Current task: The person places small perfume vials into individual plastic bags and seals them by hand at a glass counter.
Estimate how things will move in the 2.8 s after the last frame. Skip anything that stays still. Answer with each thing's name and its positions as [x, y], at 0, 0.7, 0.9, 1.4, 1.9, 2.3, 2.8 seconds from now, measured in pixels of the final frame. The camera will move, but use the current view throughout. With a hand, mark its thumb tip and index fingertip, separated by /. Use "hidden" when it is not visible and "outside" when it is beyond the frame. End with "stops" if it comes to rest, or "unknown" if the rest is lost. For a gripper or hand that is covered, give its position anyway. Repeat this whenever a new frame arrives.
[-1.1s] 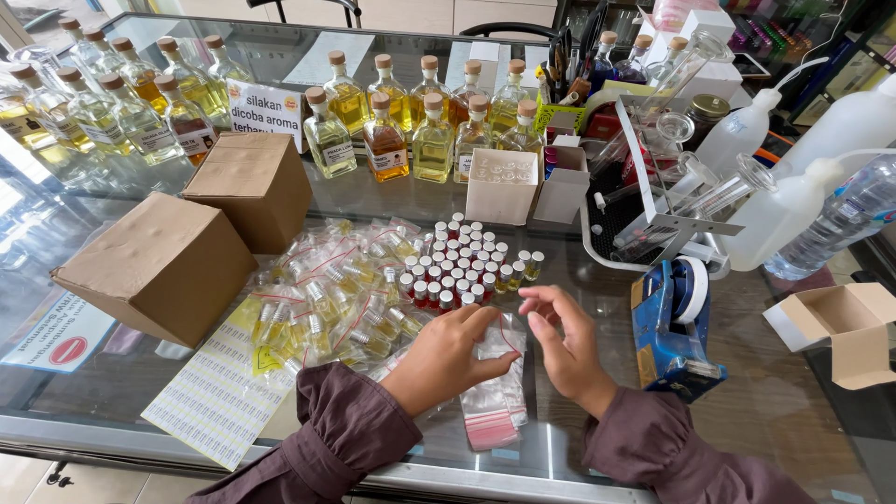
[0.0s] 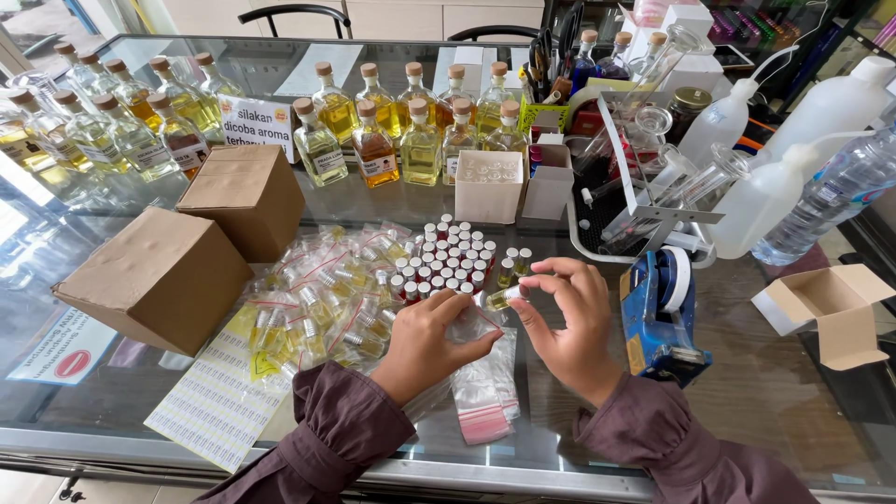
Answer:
small yellow perfume vial with white cap: [501, 297] [480, 323] [469, 320] [412, 275] hidden hidden hidden
small clear zip bag: [476, 323] [474, 324] [470, 319] [417, 275] hidden hidden hidden
small clear zip bag: hidden hidden hidden hidden [475, 388] [477, 353] [476, 343]
left hand: [494, 336]/[472, 308] [503, 338]/[486, 320] [496, 326]/[475, 316] [439, 272]/[423, 269] [358, 243]/[330, 250] [394, 248]/[385, 255] [486, 326]/[483, 337]
right hand: [509, 298]/[524, 282] [488, 322]/[499, 315] [495, 333]/[491, 311] [515, 324]/[502, 300] [477, 411]/[472, 395] [472, 351]/[477, 358] [485, 331]/[483, 323]

